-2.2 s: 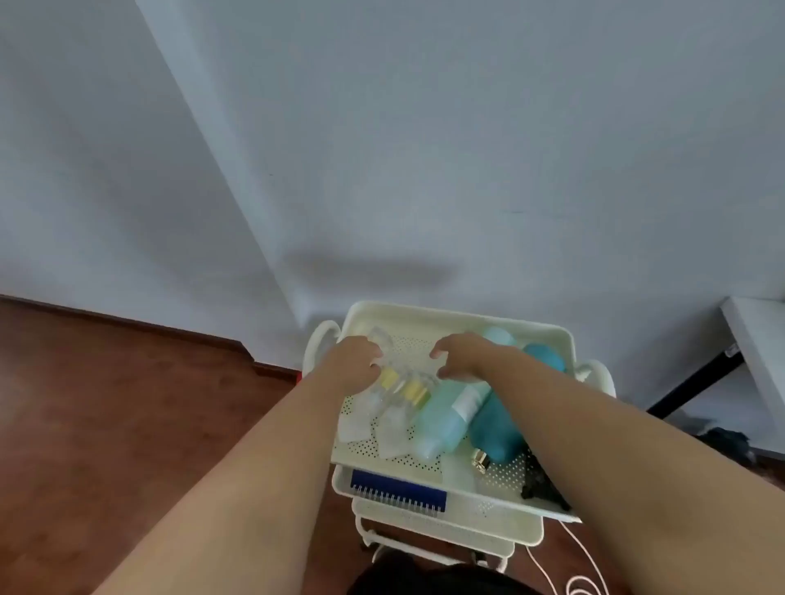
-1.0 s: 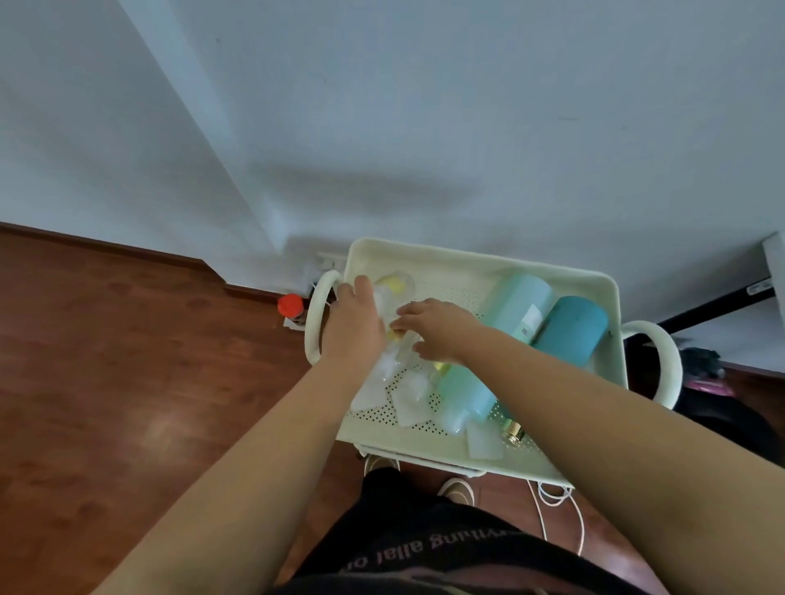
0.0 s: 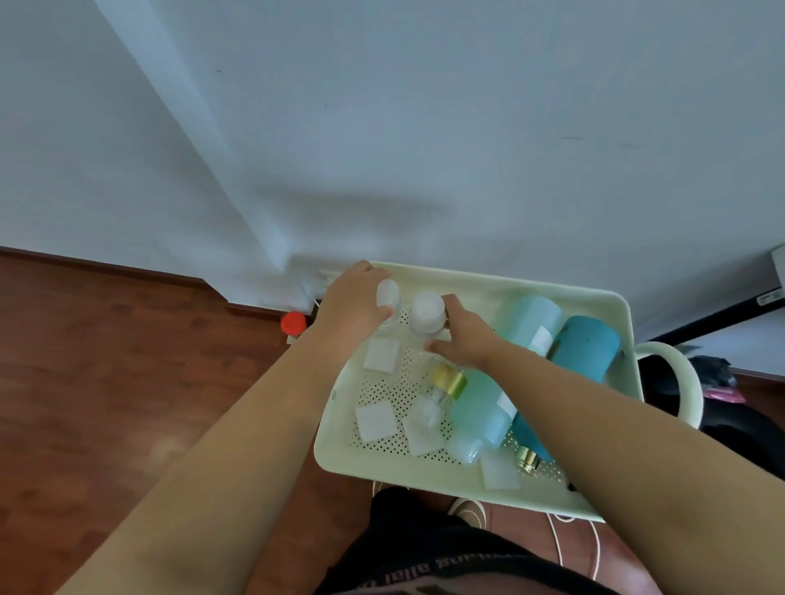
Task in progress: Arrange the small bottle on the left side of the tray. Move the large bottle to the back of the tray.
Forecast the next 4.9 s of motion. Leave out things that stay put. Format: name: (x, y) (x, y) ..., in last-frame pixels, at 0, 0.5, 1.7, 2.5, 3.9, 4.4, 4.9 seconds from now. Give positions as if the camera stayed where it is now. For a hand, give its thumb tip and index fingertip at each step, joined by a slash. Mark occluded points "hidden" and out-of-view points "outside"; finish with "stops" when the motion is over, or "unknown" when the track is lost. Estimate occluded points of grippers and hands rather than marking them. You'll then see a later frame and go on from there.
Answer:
small clear bottle with white cap: (426, 317) (427, 327) (427, 327) (427, 327) (427, 327) (427, 327) (443, 315)
small clear bottle with white cap: (440, 390) (436, 399) (465, 345) stops
large pale green bottle: (503, 378) (503, 378) (503, 378) (505, 372) (563, 325) (571, 282) (578, 278)
large teal bottle with gold cap: (574, 366) (574, 366) (565, 386) (582, 369) (624, 354) (626, 305) (630, 302)
left hand: (390, 307)/(388, 268) (400, 331)/(425, 283) (445, 415)/(465, 371) (482, 440)/(461, 401) (595, 363)/(565, 282) (596, 309)/(570, 234) (521, 309)/(523, 252)
right hand: (426, 349)/(436, 307) (439, 422)/(421, 395) (541, 411)/(521, 380) (561, 426)/(531, 407) (627, 373)/(670, 305) (625, 318)/(671, 256) (618, 340)/(643, 317)

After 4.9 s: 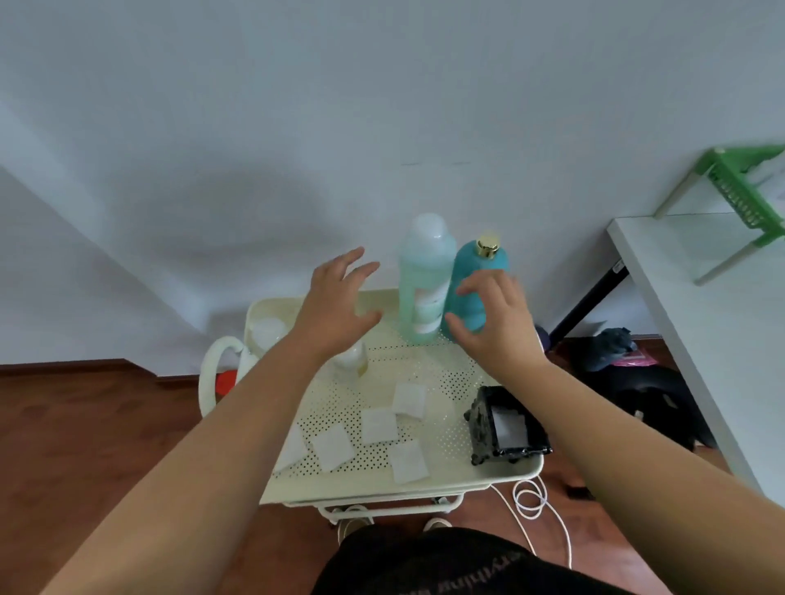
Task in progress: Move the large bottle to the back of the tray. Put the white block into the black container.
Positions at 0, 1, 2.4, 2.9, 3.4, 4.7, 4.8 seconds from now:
small clear bottle with white cap: (267, 335) (267, 335) (318, 311) stops
small clear bottle with white cap: (324, 330) (352, 306) stops
small clear bottle with white cap: (351, 358) (374, 310) (384, 299) (383, 308) stops
white square pad: (284, 388) (284, 388) (284, 388) (293, 386) (298, 395) (528, 420) (535, 419)
white square pad: (410, 399) (410, 399) (410, 399) (392, 400) (372, 401) hidden hidden
left hand: (379, 309)/(372, 260) (347, 317)/(345, 295) (325, 325)/(322, 283) (296, 390)/(294, 367) (294, 395)/(293, 389) (528, 416)/(521, 405) (529, 419)/(519, 407)
right hand: (451, 316)/(461, 292) (391, 318)/(381, 304) (371, 348)/(354, 299) (380, 430)/(378, 407) (375, 410)/(364, 386) (579, 408)/(587, 386) (584, 411)/(590, 388)

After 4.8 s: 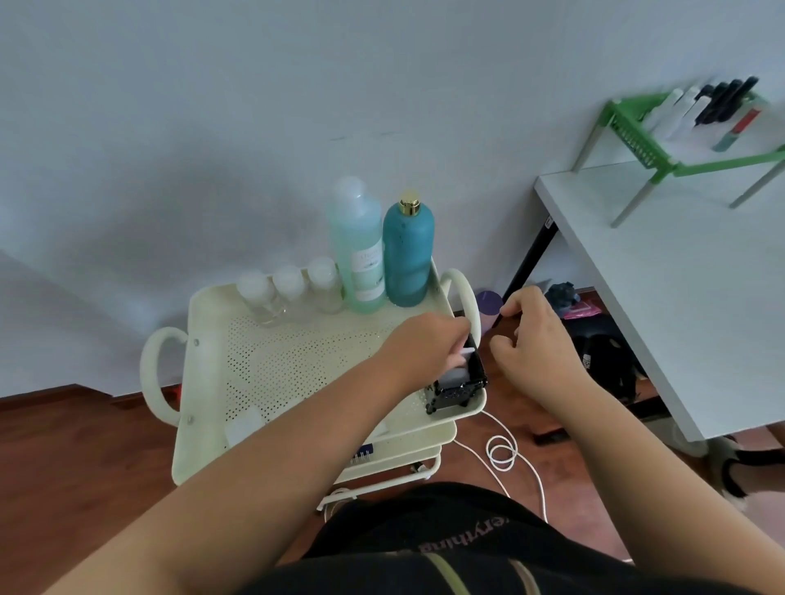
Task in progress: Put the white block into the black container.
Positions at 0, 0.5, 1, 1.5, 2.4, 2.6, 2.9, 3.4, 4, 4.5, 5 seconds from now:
white square pad: (244, 426) (248, 429) (252, 432) (288, 360) (455, 359) (454, 358) (454, 358) (454, 358) hidden hidden hidden
white square pad: (291, 420) (291, 420) (291, 420) (291, 420) (291, 420) (291, 420) (301, 424) (292, 411) (404, 339) (455, 356) (451, 360)
white square pad: (348, 395) (348, 395) (362, 386) (371, 339) hidden hidden hidden hidden hidden hidden hidden
white square pad: (378, 429) (378, 429) (378, 429) (378, 429) (378, 429) (378, 429) (355, 424) (357, 403) (454, 359) hidden hidden
left hand: (463, 357)/(451, 348) (294, 395)/(293, 379) (256, 436)/(239, 426) (292, 354)/(279, 340) (465, 344)/(450, 342) (412, 321)/(407, 318) (308, 402)/(291, 390) (300, 417)/(285, 416) (402, 337)/(406, 312) (456, 361)/(454, 336) (443, 359)/(437, 361)
right hand: (505, 339)/(507, 318) (390, 336)/(372, 325) (369, 372)/(362, 360) (378, 335)/(373, 322) (484, 349)/(468, 308) (471, 333)/(452, 315) (356, 401)/(343, 391) (352, 404)/(341, 400) (452, 370)/(436, 337) (479, 358)/(469, 322) (452, 346)/(457, 324)

